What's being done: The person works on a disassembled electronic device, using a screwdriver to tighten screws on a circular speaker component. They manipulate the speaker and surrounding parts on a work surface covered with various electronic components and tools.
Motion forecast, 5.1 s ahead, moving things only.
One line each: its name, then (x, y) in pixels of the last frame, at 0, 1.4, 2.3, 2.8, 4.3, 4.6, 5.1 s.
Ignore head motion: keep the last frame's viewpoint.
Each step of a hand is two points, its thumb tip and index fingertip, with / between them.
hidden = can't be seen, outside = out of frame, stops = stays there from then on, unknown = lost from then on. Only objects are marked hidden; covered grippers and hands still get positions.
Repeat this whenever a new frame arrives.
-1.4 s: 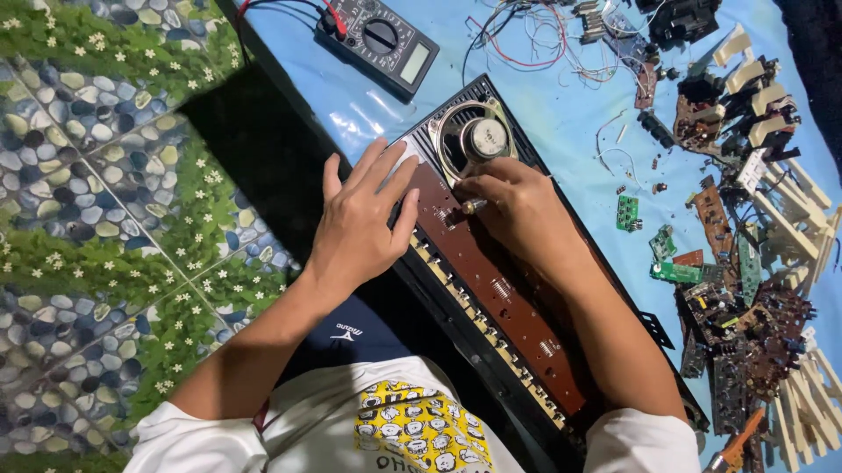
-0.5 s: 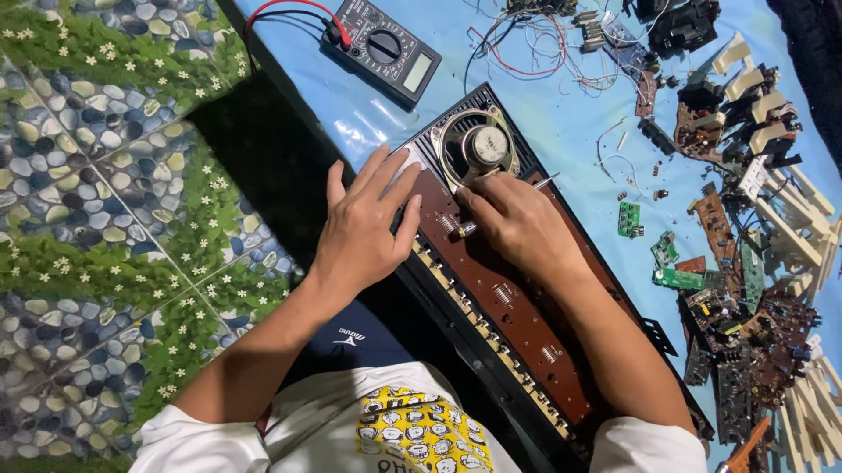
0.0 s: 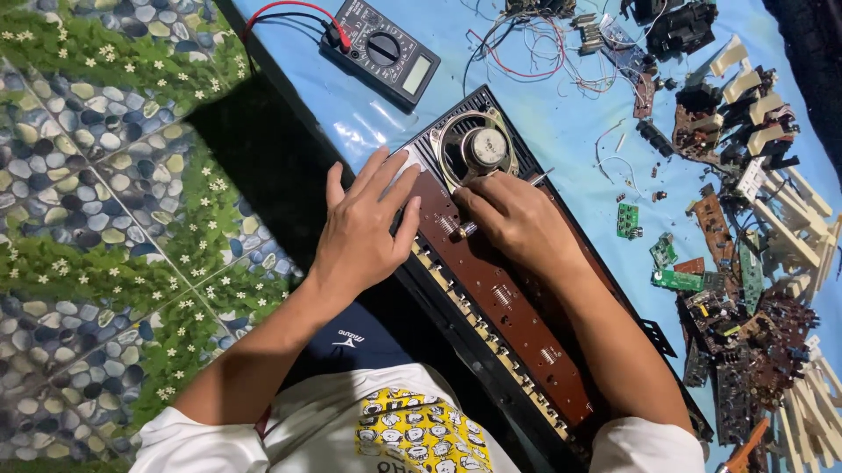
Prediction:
small metal screwdriver: (505, 202) (510, 213) (511, 224) (511, 224) (526, 185) stops
left hand: (418, 200)/(419, 168) (456, 231)/(457, 201) (471, 212)/(457, 203) (464, 212)/(457, 197) (458, 213)/(447, 203) stops
right hand: (465, 194)/(462, 191) (479, 225)/(463, 202) (484, 233)/(466, 208) (486, 234)/(467, 207) (509, 180)/(511, 168) (508, 178)/(515, 162) (507, 178)/(513, 161)

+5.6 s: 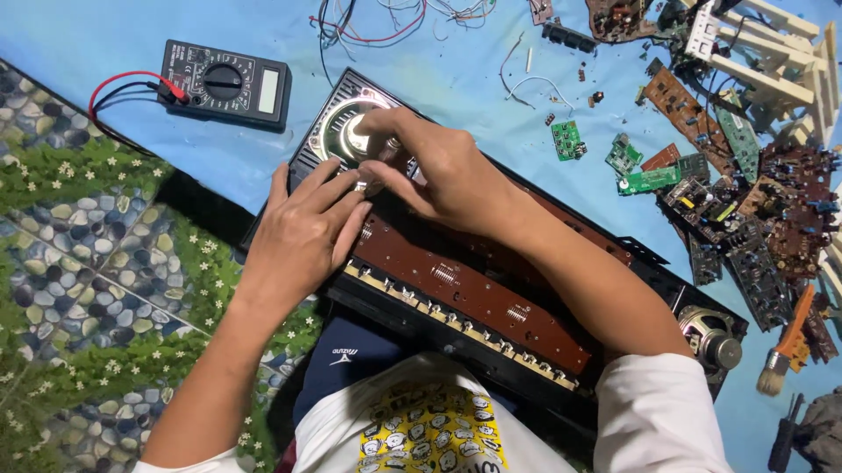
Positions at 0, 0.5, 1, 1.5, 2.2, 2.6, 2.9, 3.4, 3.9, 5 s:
small metal screwdriver: (378, 163) (383, 159) (380, 163) hidden hidden hidden hidden hidden (336, 169) (364, 162)
left hand: (366, 204)/(360, 196) (363, 200)/(359, 194) (356, 201)/(357, 200) (357, 203)/(349, 214) (349, 214)/(350, 204) (353, 212)/(342, 219) (352, 212)/(342, 216) (323, 204)/(328, 182) (327, 217)/(323, 181) (324, 212)/(324, 192)
right hand: (370, 162)/(365, 123) (373, 152)/(371, 113) (367, 160)/(357, 127) (338, 162)/(326, 128) (336, 185)/(289, 113) (323, 181)/(276, 131) (321, 182)/(280, 136) (324, 187)/(273, 127) (346, 189)/(277, 126) (354, 167)/(294, 108)

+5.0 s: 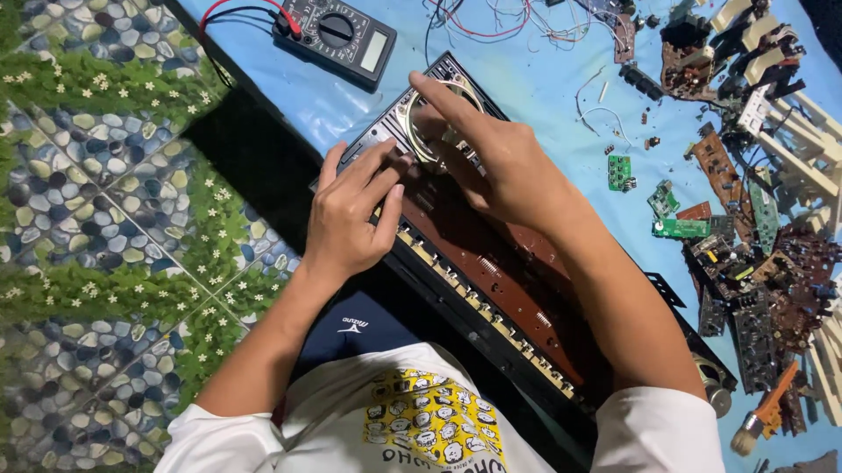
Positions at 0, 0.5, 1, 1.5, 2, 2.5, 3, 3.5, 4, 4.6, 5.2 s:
small metal screwdriver: (460, 148) (457, 160) (459, 157) (465, 152) (439, 169) (435, 170) (431, 171) (443, 167) (442, 167) (451, 165) (448, 163)
left hand: (397, 188)/(401, 170) (392, 191)/(409, 155) (394, 189)/(407, 155) (400, 185)/(414, 157) (393, 189)/(415, 158) (398, 188)/(413, 161) (399, 190)/(412, 162) stops
right hand: (441, 152)/(421, 80) (431, 163)/(401, 113) (430, 152)/(413, 106) (445, 140)/(432, 97) (424, 158)/(404, 137) (432, 160)/(407, 151) (418, 161)/(394, 137) (420, 154)/(400, 124) (421, 152)/(400, 122) (437, 143)/(421, 119) (432, 145)/(421, 102)

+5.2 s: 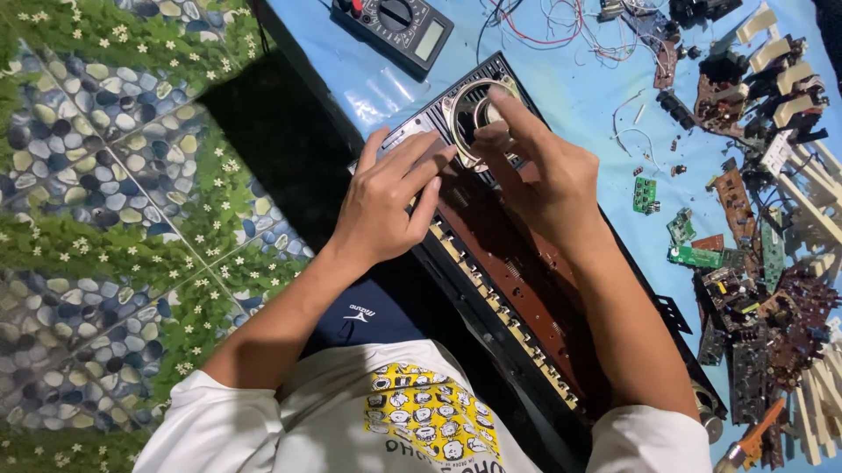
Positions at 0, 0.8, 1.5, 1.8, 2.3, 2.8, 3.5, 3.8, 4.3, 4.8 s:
small metal screwdriver: (504, 156) (518, 157) (531, 162) (540, 155) (543, 137) (521, 75) (520, 73) (518, 71) (518, 67) (524, 66)
left hand: (437, 177)/(453, 154) (439, 174)/(457, 146) (444, 170)/(468, 144) (449, 169)/(469, 142) (447, 161)/(467, 134) (442, 159)/(461, 133) stops
right hand: (487, 137)/(495, 90) (496, 149)/(504, 109) (501, 141)/(514, 107) (509, 136)/(524, 97) (510, 122)/(522, 82) (489, 41)/outside (481, 38)/outside (480, 34)/outside (483, 33)/outside (490, 29)/outside

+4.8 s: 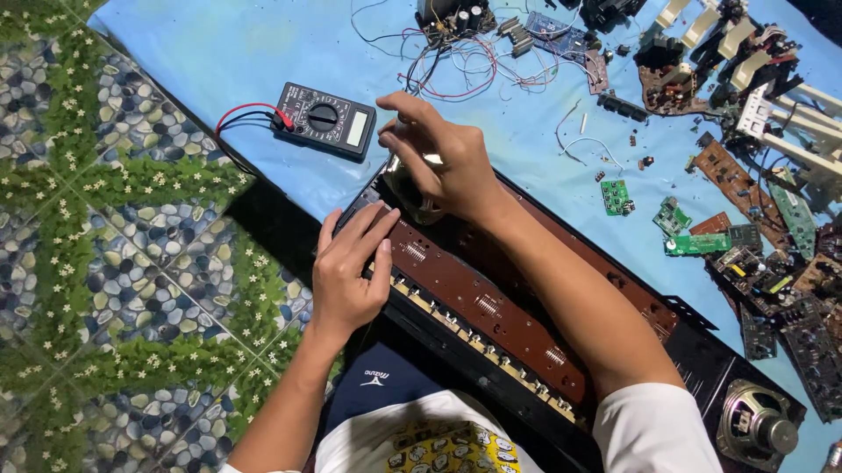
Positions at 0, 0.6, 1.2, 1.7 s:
small metal screwdriver: (422, 150) (414, 135) (411, 133) (410, 127)
right hand: (385, 133)/(379, 99) (387, 130)/(388, 103) (390, 139)/(399, 102) (392, 133)/(388, 95)

